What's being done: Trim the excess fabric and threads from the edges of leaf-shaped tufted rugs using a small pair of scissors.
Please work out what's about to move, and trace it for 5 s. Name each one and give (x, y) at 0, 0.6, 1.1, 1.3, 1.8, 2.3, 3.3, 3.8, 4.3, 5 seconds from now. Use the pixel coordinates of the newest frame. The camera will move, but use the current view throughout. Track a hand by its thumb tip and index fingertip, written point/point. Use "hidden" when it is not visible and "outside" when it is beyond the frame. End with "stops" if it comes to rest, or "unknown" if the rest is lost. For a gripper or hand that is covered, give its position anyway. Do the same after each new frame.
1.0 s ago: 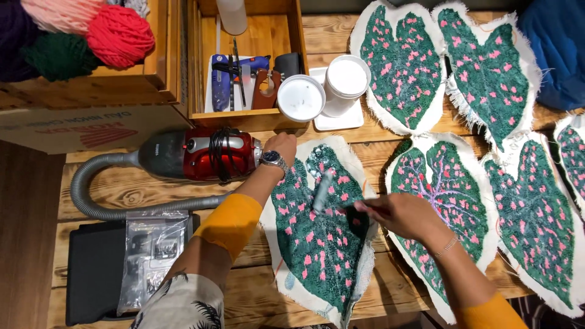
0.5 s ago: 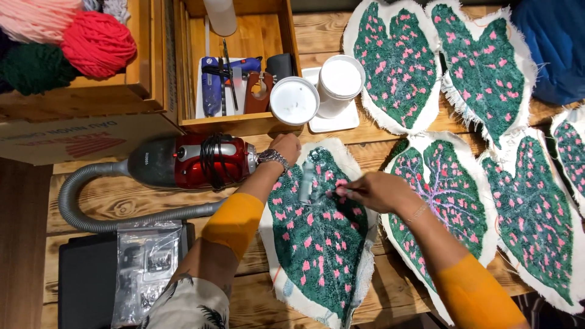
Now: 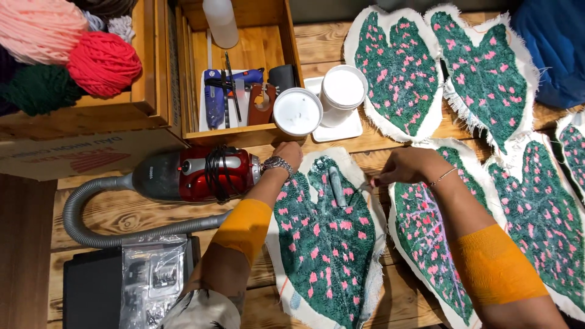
small paint roller with red handle: (347, 191) (342, 183) (342, 175) (340, 175) (327, 184) (333, 184) (338, 187) (330, 185) (343, 192) (397, 165)
right hand: (368, 186)/(387, 187) (373, 176)/(379, 174) (365, 169)/(380, 167) (361, 168)/(381, 165) (349, 174)/(367, 174) (360, 176)/(371, 173) (367, 191)/(370, 196) (357, 193)/(356, 195) (367, 205)/(374, 215) (400, 176)/(397, 193)

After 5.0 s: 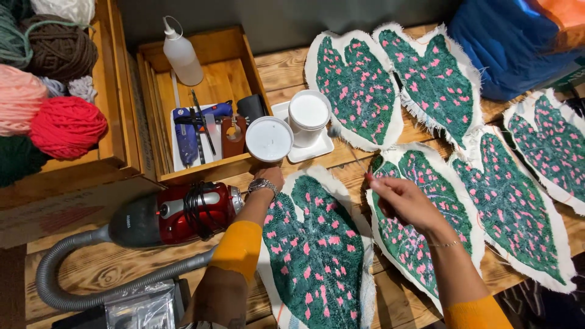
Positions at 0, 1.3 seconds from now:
small paint roller with red handle: (370, 174) (343, 121)
right hand: (374, 184)/(375, 200) (362, 132)/(345, 144)

